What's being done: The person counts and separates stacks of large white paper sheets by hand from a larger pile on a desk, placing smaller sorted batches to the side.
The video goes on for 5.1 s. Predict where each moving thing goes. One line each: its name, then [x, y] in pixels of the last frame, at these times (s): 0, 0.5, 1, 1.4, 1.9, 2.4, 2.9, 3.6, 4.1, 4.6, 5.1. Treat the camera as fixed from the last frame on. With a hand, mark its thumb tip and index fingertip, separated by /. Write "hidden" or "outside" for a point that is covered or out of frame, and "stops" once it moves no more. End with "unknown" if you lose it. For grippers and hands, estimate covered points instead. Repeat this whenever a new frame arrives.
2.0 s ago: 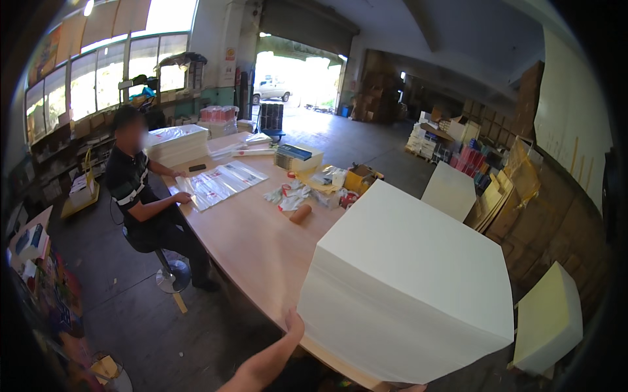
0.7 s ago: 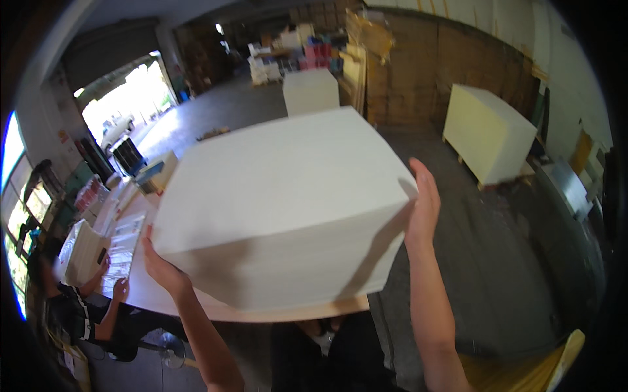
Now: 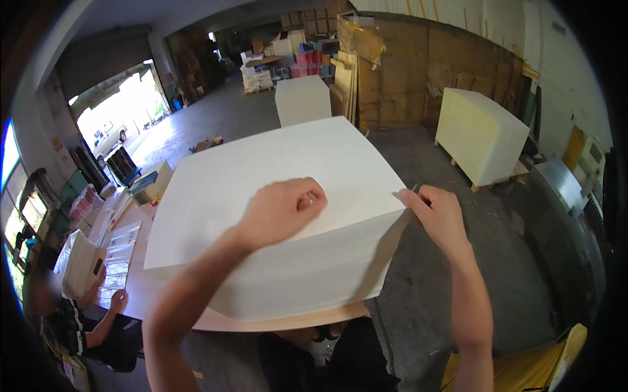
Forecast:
batch of large white paper sheets: [275, 181] [267, 181] [264, 178] [262, 180] [261, 182] [261, 181] [263, 182] [270, 180] [269, 180] [261, 181] [261, 178]
left hand: [316, 200]/[316, 199] [314, 204]/[316, 191] [319, 231]/[318, 193] [312, 206]/[318, 180] [320, 217]/[322, 189] [321, 225]/[322, 190] [323, 227]/[327, 192] [331, 230]/[343, 177] [329, 214]/[332, 179] [328, 215]/[336, 192] [326, 221]/[335, 192]
right hand: [404, 191]/[423, 211] [401, 141]/[404, 167] [397, 147]/[403, 169] [391, 142]/[399, 168] [406, 137]/[408, 165] [397, 138]/[398, 162] [398, 134]/[400, 158] [340, 246]/[341, 217] [409, 200]/[425, 207] [388, 153]/[401, 173] [403, 144]/[409, 171]

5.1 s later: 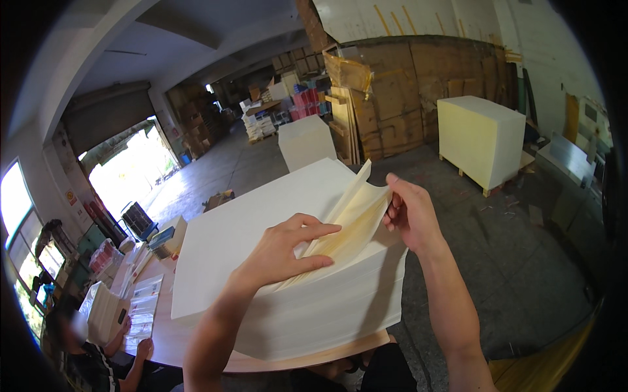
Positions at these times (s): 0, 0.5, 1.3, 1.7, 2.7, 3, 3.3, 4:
left hand: [329, 261]/[334, 233] [334, 269]/[332, 232] [333, 262]/[335, 233] [335, 263]/[338, 232] [340, 248]/[340, 212] [336, 240]/[350, 220] [342, 267]/[346, 227] [333, 246]/[345, 226]
right hand: [389, 178]/[399, 201] [384, 181]/[394, 200] [390, 180]/[397, 202] [388, 180]/[394, 199] [398, 231]/[421, 238] [379, 195]/[391, 214] [390, 186]/[399, 206] [386, 187]/[394, 206]

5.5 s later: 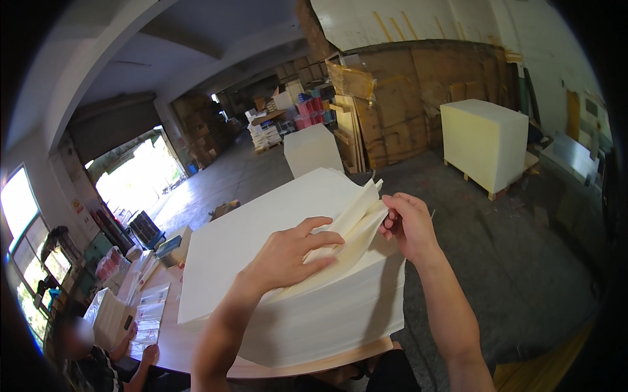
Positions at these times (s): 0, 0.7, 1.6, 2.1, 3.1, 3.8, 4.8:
batch of large white paper sheets: [277, 235] [284, 232] [273, 235] [282, 233] [279, 230] [278, 232] [265, 243]
left hand: [336, 270]/[341, 239] [337, 276]/[344, 231] [345, 259]/[352, 238] [342, 276]/[351, 237] [333, 248]/[349, 232] [336, 259]/[347, 237] [294, 275]/[294, 239]
right hand: [386, 194]/[394, 213] [347, 293]/[346, 264] [391, 203]/[403, 223] [389, 202]/[403, 222] [384, 206]/[396, 224] [387, 201]/[399, 220] [350, 294]/[345, 256]

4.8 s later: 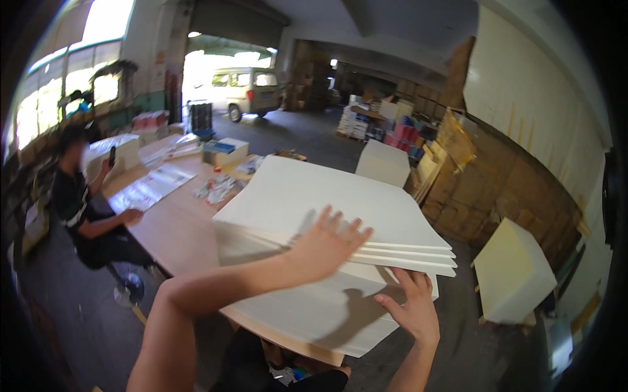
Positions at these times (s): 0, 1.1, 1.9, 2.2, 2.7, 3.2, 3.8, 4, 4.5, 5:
batch of large white paper sheets: [329, 211] [321, 231] [130, 197] [174, 264] [183, 234] [188, 245] stops
left hand: [340, 253]/[367, 227] [264, 248]/[277, 239] [121, 281]/[116, 270] [160, 321]/[158, 314] [165, 276]/[168, 271] [155, 247]/[153, 238] [369, 270]/[370, 258] [369, 279]/[376, 257] [189, 207]/[184, 193] [220, 229]/[218, 204]
right hand: [376, 299]/[393, 268] [394, 283]/[400, 272] [163, 242]/[176, 222] [199, 301]/[205, 294] [228, 338]/[227, 342] [397, 364]/[394, 366] [429, 290]/[437, 306] [427, 290]/[437, 301] [412, 294]/[430, 277] [416, 296]/[434, 281]

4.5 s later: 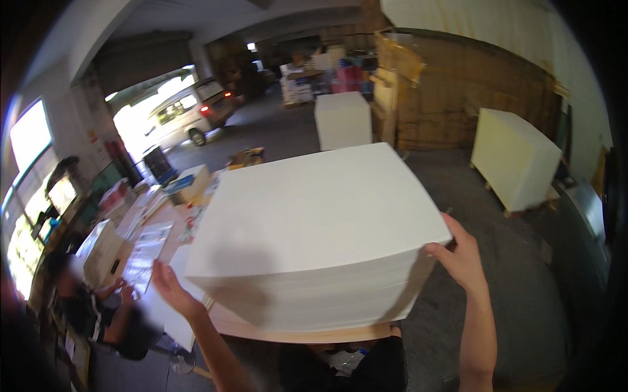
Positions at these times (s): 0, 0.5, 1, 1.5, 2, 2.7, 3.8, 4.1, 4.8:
left hand: [173, 266]/[164, 256] [205, 274]/[196, 248] [331, 232]/[335, 215] [366, 231]/[370, 222] [372, 251]/[377, 220] [375, 240]/[380, 217] [375, 253]/[380, 220] [380, 255]/[392, 218] [381, 238]/[411, 212]
right hand: [427, 246]/[440, 216] [434, 245]/[447, 219] [445, 229]/[457, 245] [443, 185]/[447, 210] [447, 186]/[455, 211] [445, 185]/[452, 210] [457, 191]/[457, 208] [389, 269]/[391, 250] [446, 228]/[456, 239]

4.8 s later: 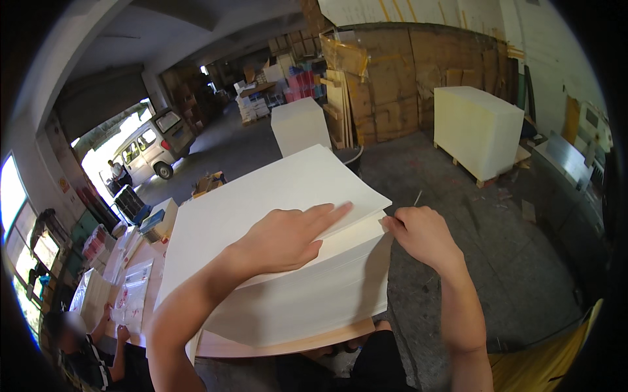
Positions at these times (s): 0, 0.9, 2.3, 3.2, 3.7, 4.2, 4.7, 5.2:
batch of large white paper sheets: [270, 216] [267, 210] [260, 205] [260, 202] [263, 203] [272, 206] [266, 206] [269, 202]
left hand: [317, 242]/[343, 211] [319, 260]/[329, 224] [316, 248]/[329, 219] [311, 245]/[329, 225] [317, 255]/[330, 221] [322, 250]/[337, 212] [319, 239]/[335, 205] [326, 253]/[337, 221]
right hand: [388, 218]/[403, 225] [379, 182]/[388, 203] [379, 182]/[389, 210] [378, 180]/[388, 204] [372, 225]/[379, 223] [343, 265]/[338, 247] [380, 210]/[398, 220] [379, 183]/[388, 206]

